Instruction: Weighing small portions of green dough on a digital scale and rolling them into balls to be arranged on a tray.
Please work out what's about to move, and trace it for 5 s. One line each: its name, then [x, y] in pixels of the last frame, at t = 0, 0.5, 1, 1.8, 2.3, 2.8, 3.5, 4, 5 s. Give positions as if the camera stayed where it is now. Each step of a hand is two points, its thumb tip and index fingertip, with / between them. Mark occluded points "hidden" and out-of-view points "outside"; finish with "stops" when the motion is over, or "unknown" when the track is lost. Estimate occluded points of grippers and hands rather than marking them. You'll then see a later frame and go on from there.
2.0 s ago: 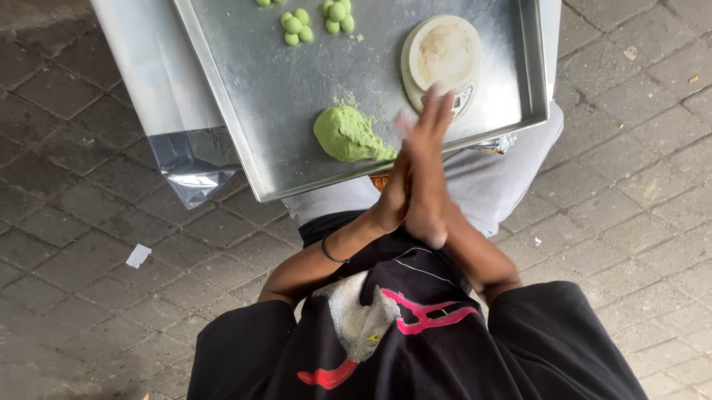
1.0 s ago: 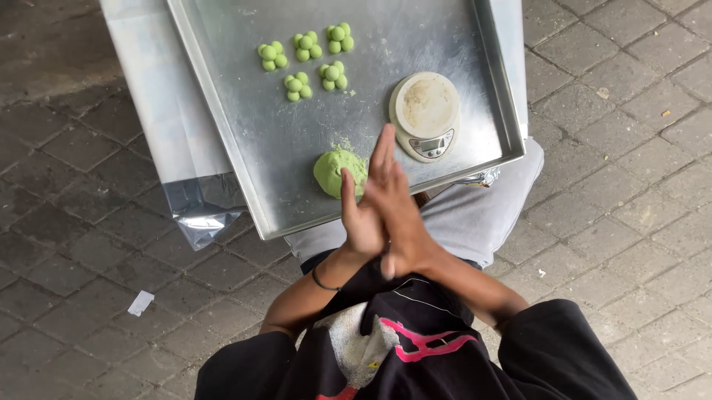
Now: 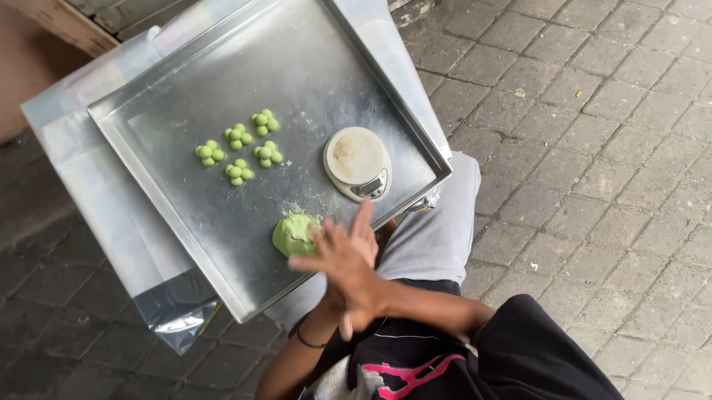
left hand: [312, 241]/[345, 201] [294, 224]/[335, 194] [340, 286]/[323, 228] [325, 252]/[323, 213] [303, 226]/[325, 177] [293, 215]/[334, 184] [311, 236]/[331, 188] [296, 231]/[336, 187] [329, 249]/[347, 190]
right hand: [350, 334]/[295, 251] [339, 339]/[303, 255] [336, 294]/[312, 222] [369, 320]/[303, 237] [363, 336]/[300, 257] [352, 297]/[307, 230] [342, 342]/[295, 262] [339, 328]/[304, 250] [359, 300]/[308, 217]

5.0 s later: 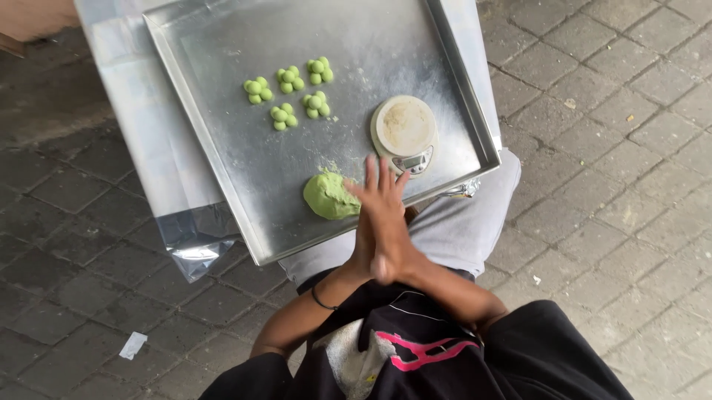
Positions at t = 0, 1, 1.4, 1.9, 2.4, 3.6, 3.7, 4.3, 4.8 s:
left hand: [353, 221]/[381, 168] [360, 207]/[368, 161] [333, 197]/[373, 146] [370, 205]/[392, 161] [360, 187]/[397, 161] [375, 188]/[386, 163] [359, 181]/[375, 166] [299, 169]/[325, 135] [335, 190]/[336, 171]
right hand: [381, 274]/[345, 182] [360, 321]/[335, 225] [377, 304]/[344, 215] [376, 249]/[358, 165] [384, 259]/[361, 167] [353, 230]/[342, 164] [351, 211]/[349, 170] [336, 200]/[333, 179] [336, 187]/[336, 159]

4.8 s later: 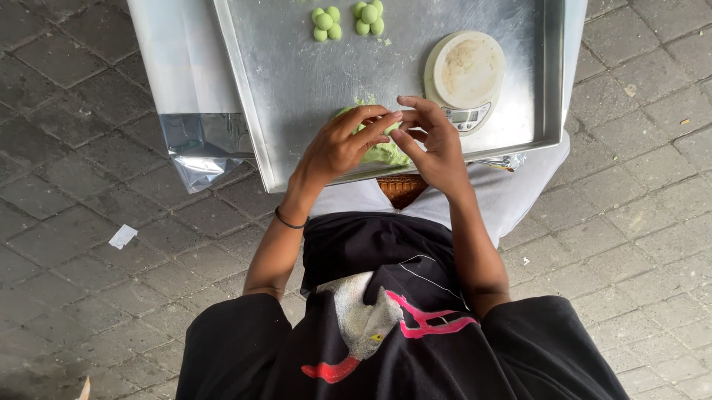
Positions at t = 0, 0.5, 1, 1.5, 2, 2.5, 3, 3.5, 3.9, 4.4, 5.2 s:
small green dough ball: [390, 126] [370, 97] [351, 51] [349, 42] [346, 49] stops
small irregular green dough piece: hidden hidden hidden hidden hidden hidden [383, 135] [469, 76] stops
left hand: [388, 135]/[397, 115] [365, 102]/[374, 87] [343, 59]/[349, 39] [343, 55]/[346, 34] [351, 73]/[350, 50] [366, 109]/[371, 101] [365, 106]/[370, 107] stops
right hand: [391, 133]/[400, 100] [363, 107]/[373, 84] [348, 59]/[352, 47] [350, 51]/[352, 34] [374, 86]/[374, 72] [366, 127]/[375, 111] [380, 134]/[383, 127] [473, 79]/[482, 78] [415, 107]/[416, 97] [371, 127]/[369, 114] [471, 80]/[478, 72]

